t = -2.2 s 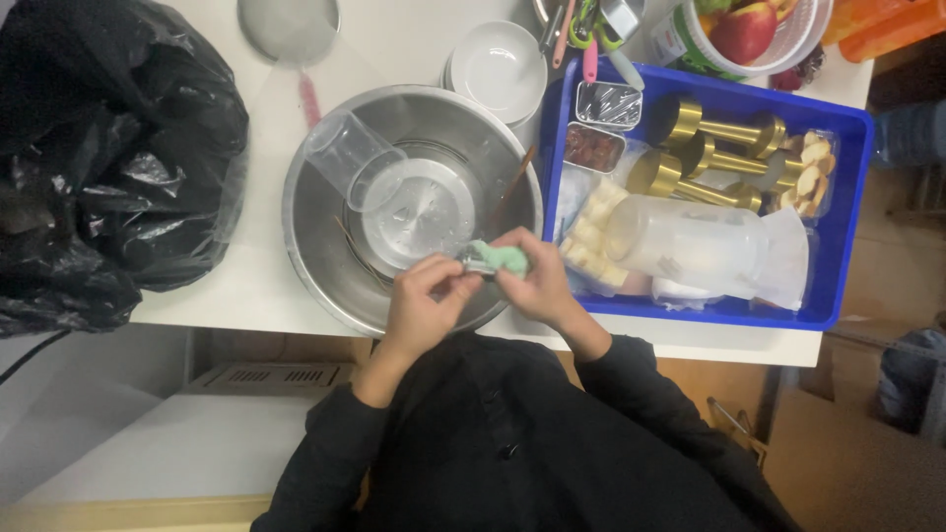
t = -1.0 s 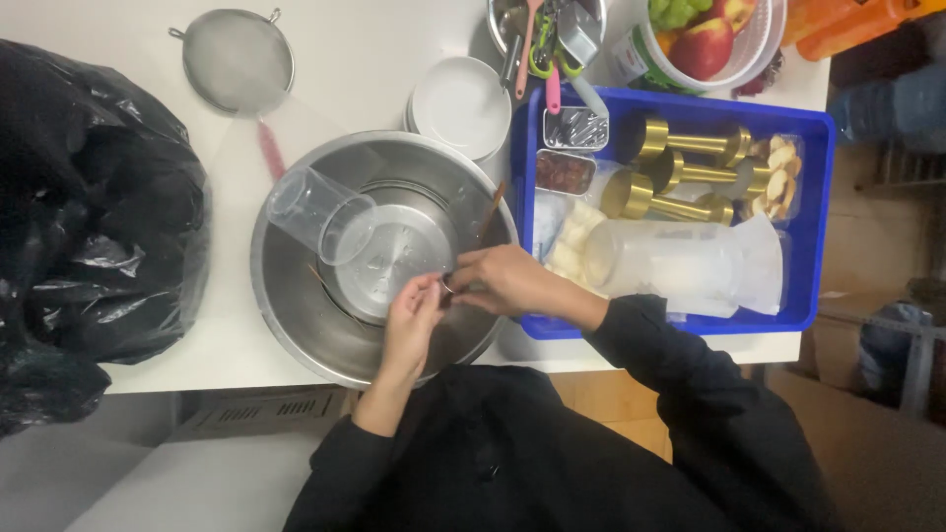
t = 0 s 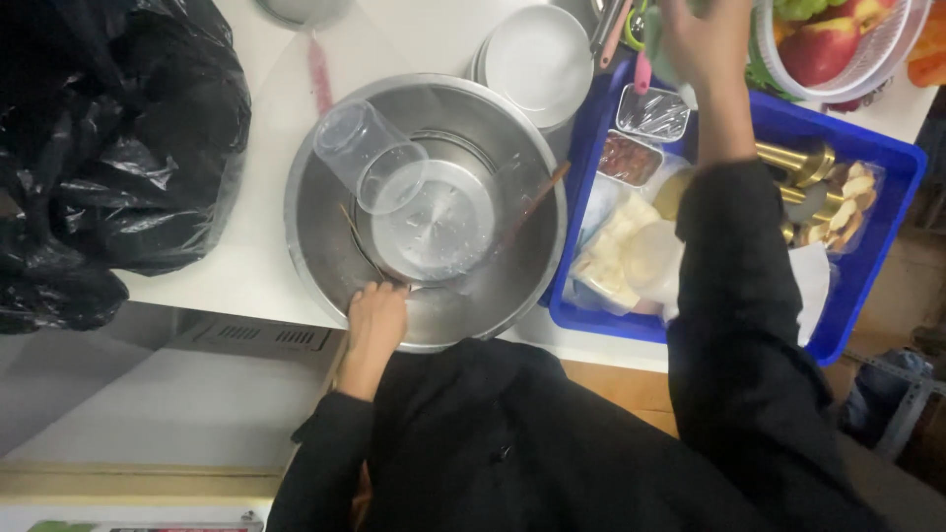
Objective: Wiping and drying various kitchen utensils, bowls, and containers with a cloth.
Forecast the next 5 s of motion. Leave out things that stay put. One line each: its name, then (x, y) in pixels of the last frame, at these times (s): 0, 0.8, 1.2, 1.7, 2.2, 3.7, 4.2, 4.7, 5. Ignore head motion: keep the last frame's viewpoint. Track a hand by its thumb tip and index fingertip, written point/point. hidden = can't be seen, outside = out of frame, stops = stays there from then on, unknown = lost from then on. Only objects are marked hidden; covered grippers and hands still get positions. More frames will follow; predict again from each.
green and pink cloth: hidden (494, 305) (475, 326) (512, 297) (526, 343) (548, 434) (504, 325) (518, 357) (514, 350)
small metal piping tip: (408, 288) (462, 316) (467, 318) (475, 320) (479, 327) (481, 402) (457, 376) (465, 377) (470, 378)
left hand: (404, 303)/(402, 293) (469, 326)/(461, 310) (465, 321)/(473, 317) (466, 322)/(465, 319) (473, 341)/(462, 331) (478, 401)/(479, 386) (503, 382)/(501, 350) (504, 378)/(505, 368) (480, 374)/(479, 322)

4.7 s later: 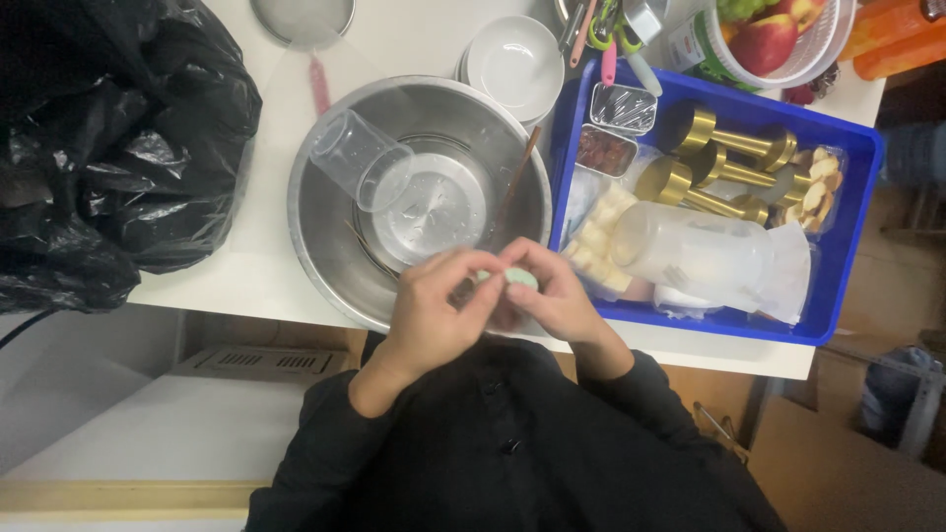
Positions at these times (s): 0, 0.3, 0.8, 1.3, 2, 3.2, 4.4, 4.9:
green and pink cloth: (511, 284) (507, 267) (517, 248) (523, 307) (528, 292) (559, 267) (537, 361) (562, 310)
small metal piping tip: (463, 287) (468, 286) (476, 286) (497, 282) (501, 281) (522, 279) (534, 318) (534, 334)
left hand: (498, 278)/(498, 268) (476, 282)/(472, 229) (484, 300)/(484, 256) (505, 300)/(506, 262) (511, 295)/(508, 268) (541, 300)/(538, 272) (550, 334)/(552, 288) (544, 338)/(560, 286)
right hand: (510, 297)/(500, 266) (522, 273)/(516, 261) (505, 295)/(497, 279) (522, 286)/(520, 278) (526, 287)/(523, 272) (543, 282)/(560, 283) (548, 308)/(545, 305) (570, 273)/(546, 270)

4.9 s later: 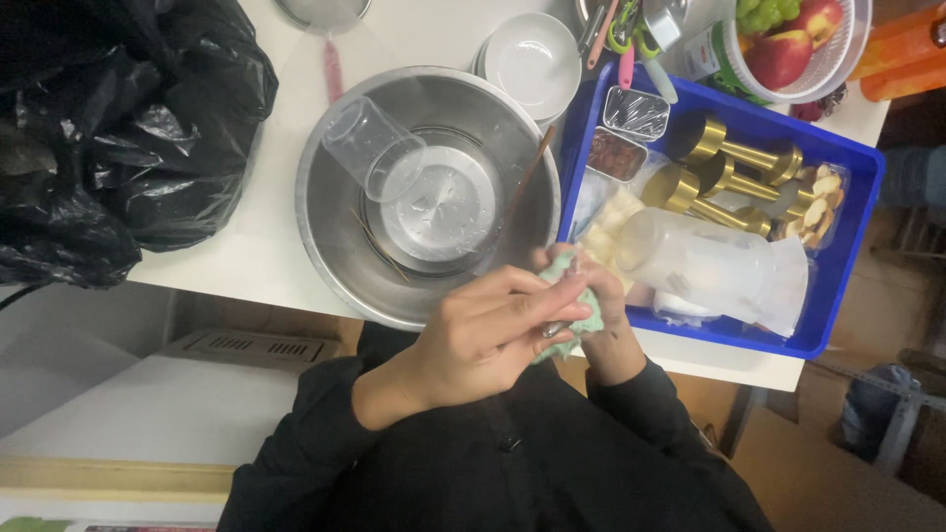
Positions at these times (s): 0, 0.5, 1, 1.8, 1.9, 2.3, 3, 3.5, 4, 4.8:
green and pink cloth: (571, 306) (575, 282) (547, 282) (551, 273) (573, 279) (593, 267) (515, 264) (511, 260) (540, 266) (546, 275)
small metal piping tip: (554, 328) (509, 267) hidden hidden hidden hidden hidden (476, 235) (499, 233) (520, 251)
left hand: (562, 332)/(585, 280) (511, 266)/(526, 238) (537, 266)/(545, 253) (500, 244)/(513, 216) (529, 275)/(537, 247) (546, 273)/(548, 259) (496, 221)/(504, 208) (463, 210)/(467, 173) (493, 229)/(503, 223) (523, 255)/(530, 243)
right hand: (580, 269)/(556, 265) (615, 280)/(600, 265) (579, 279)/(556, 256) (582, 251)/(586, 241) (622, 227)/(612, 217) (673, 212)/(659, 191) (525, 250)/(521, 229) (504, 264)/(508, 243) (516, 255)/(528, 239) (536, 270)/(546, 254)

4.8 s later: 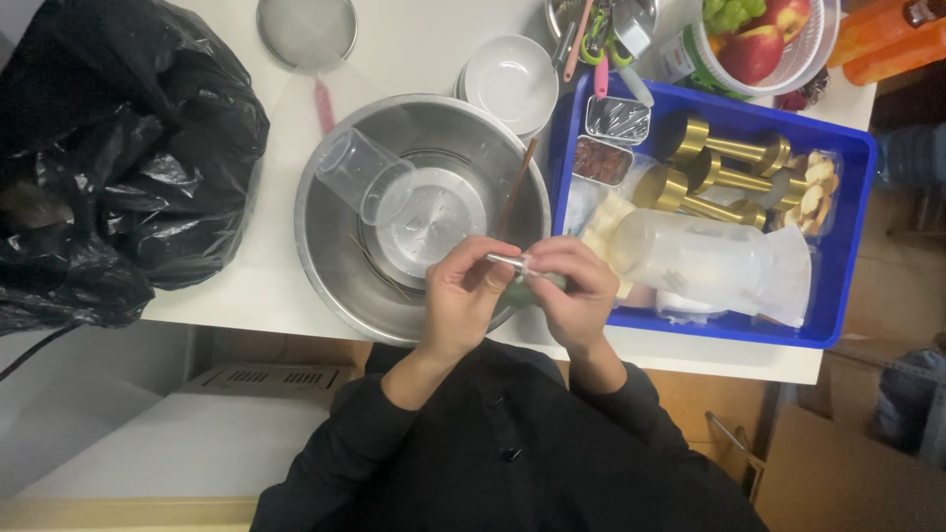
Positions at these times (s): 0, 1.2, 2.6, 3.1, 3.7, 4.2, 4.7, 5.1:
green and pink cloth: (535, 284) (560, 287) (555, 315) (562, 309) (534, 298) (525, 268) (509, 258) (567, 317)
small metal piping tip: (506, 262) (524, 273) (518, 306) (537, 309) (542, 311) stops
left hand: (508, 265)/(516, 254) (533, 279)/(531, 264) (555, 322)/(545, 281) (542, 317)/(543, 285) (526, 321)/(546, 291) (543, 325)/(546, 304) (564, 314)/(559, 290) (561, 318)/(560, 295)
right hand: (525, 280)/(533, 264) (549, 280)/(548, 267) (555, 314)/(558, 298) (553, 309)/(562, 302) (551, 312)/(552, 292) (554, 312)/(558, 301) (560, 307)/(569, 294) (569, 305)/(575, 295)

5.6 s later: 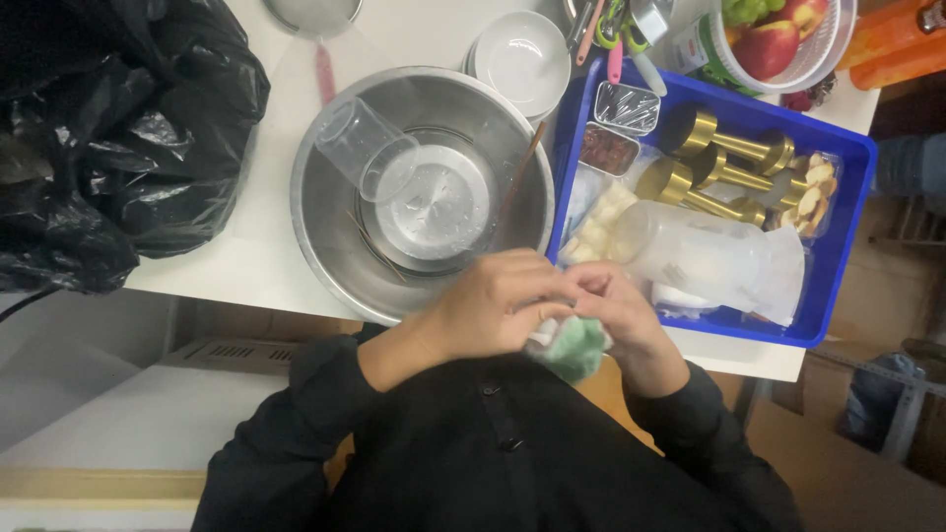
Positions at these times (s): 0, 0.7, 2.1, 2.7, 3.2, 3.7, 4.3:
green and pink cloth: (569, 346) (589, 313) (559, 383) (572, 297) (583, 293) (626, 281) (619, 347)
small metal piping tip: (567, 300) (578, 305) (560, 323) hidden hidden (523, 258) (512, 318)
left hand: (565, 310)/(575, 291) (596, 323)/(603, 290) (582, 359)/(578, 346) (568, 327)/(562, 307) (548, 297)/(549, 280) (513, 247)/(554, 248) (488, 308)/(505, 301)
right hand: (577, 301)/(565, 297) (588, 310)/(594, 289) (578, 335)/(559, 326) (581, 301)/(589, 290) (634, 312)/(634, 284) (728, 239)/(688, 225) (709, 403)/(677, 298)

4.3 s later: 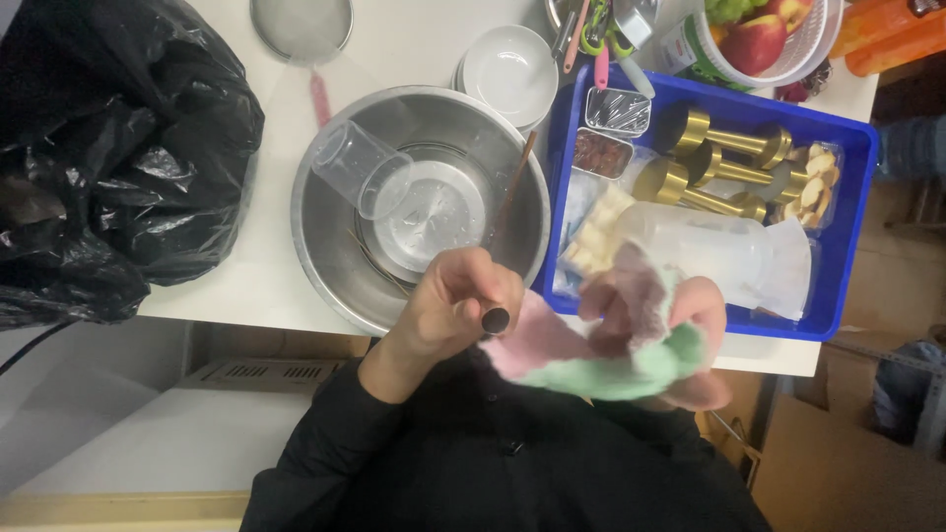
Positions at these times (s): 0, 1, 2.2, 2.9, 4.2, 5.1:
green and pink cloth: (603, 343) (572, 239) (605, 247) (515, 274) (492, 289) (448, 314)
clear plastic cup: (361, 170) (361, 170) (377, 131) (345, 213) (437, 278) (454, 289)
left hand: (470, 310)/(488, 304) (506, 226)/(503, 227) (382, 171)/(379, 154) (374, 249)/(292, 181) (455, 312)/(421, 213) (407, 257)/(425, 203)
right hand: (694, 394)/(656, 291) (592, 235)/(597, 215) (643, 208)/(621, 206) (523, 260)/(537, 240) (491, 319)/(471, 286) (443, 323)/(429, 297)

